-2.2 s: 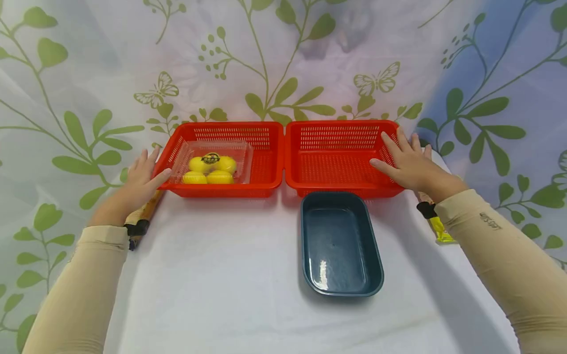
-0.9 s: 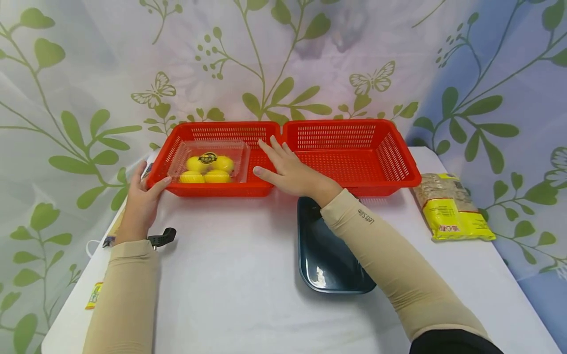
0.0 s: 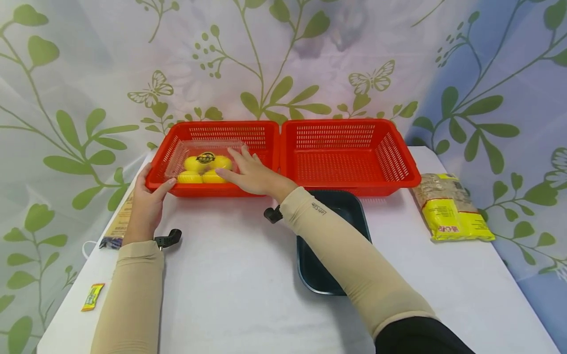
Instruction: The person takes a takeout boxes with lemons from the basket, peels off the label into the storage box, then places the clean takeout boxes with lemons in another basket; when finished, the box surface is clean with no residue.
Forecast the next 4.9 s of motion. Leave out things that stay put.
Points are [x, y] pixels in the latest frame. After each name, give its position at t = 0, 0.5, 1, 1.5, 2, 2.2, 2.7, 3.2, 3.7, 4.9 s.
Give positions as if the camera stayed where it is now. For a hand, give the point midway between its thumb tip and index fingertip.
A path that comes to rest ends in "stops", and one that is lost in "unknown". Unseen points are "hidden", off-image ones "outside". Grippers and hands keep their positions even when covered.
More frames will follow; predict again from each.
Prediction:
clear plastic box of lemons: [206, 163] [206, 163] [206, 163] [206, 162] [207, 163] [207, 163] [208, 162] [211, 154] [216, 148] [224, 157]
round black and gold label sticker: [206, 157] [206, 157] [206, 157] [206, 157] [207, 157] [207, 157] [208, 155] [211, 145] [217, 137] [225, 145]
right hand: [225, 159] [223, 161] [229, 159] [231, 157] [234, 156] [235, 156] [237, 152] [241, 143] [249, 136] [266, 144]

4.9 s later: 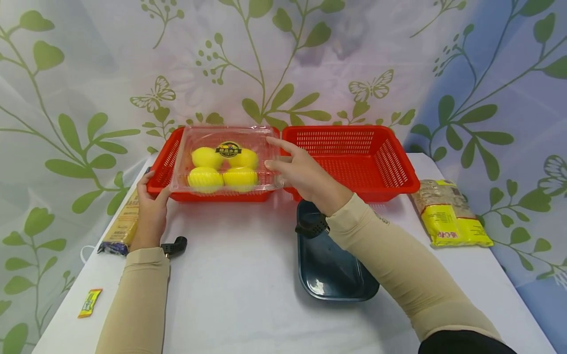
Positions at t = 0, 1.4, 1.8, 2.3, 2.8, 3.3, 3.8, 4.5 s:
clear plastic box of lemons: [227, 161] [232, 226] [237, 234] [239, 241] stops
round black and gold label sticker: [228, 149] [233, 214] [235, 224] [236, 230] stops
left hand: [164, 176] [165, 177] [165, 177] [165, 177] [166, 177] [164, 176] [158, 181] [197, 217]
right hand: [268, 149] [279, 209] [279, 219] [277, 226] [274, 229] [272, 234] [274, 235] unknown

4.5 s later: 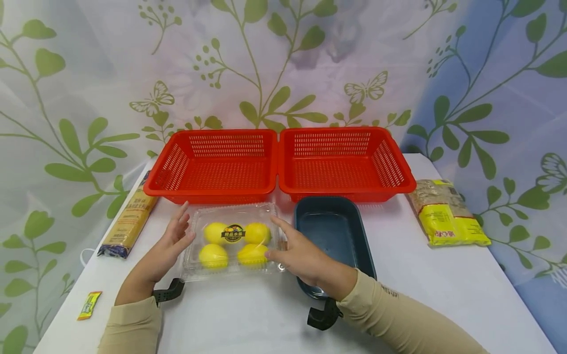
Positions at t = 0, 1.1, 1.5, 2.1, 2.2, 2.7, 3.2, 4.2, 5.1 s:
round black and gold label sticker: [233, 233] [233, 233] [233, 233] [232, 234] [232, 233] [231, 234] [232, 234] [247, 237] [316, 231]
left hand: [194, 218] [206, 224] [206, 225] unknown

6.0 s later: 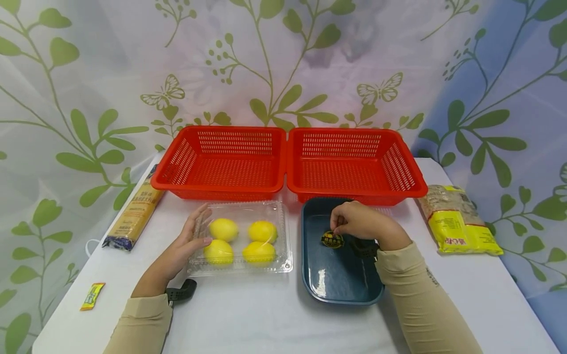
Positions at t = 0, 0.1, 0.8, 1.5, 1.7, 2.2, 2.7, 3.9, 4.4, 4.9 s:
clear plastic box of lemons: [240, 239] [240, 239] [240, 239] [241, 239] [240, 238] [241, 237] [241, 238] [244, 236] [238, 238] [270, 195]
left hand: [213, 222] [213, 222] [212, 222] [212, 222] [213, 223] [213, 222] [212, 223] [205, 217] [192, 216] [221, 176]
right hand: [339, 232] [339, 232] [336, 226] [369, 199] [387, 197] [412, 197] [413, 191] [418, 191] stops

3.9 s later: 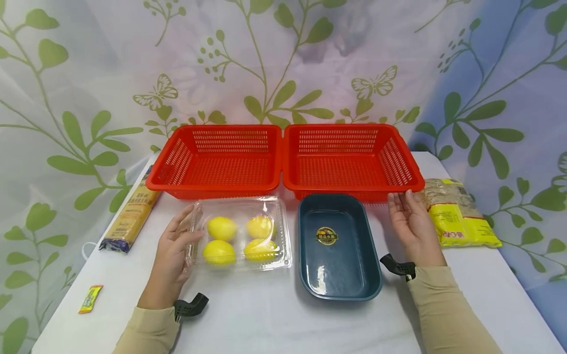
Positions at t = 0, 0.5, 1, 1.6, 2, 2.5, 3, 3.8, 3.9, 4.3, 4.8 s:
clear plastic box of lemons: [240, 235] [233, 238] [263, 193] [309, 151] [337, 150] [344, 161] [349, 165] stops
left hand: [201, 217] [186, 217] [215, 175] [268, 132] [303, 127] [318, 137] [325, 145] [324, 144] [323, 144] [318, 143] [296, 150]

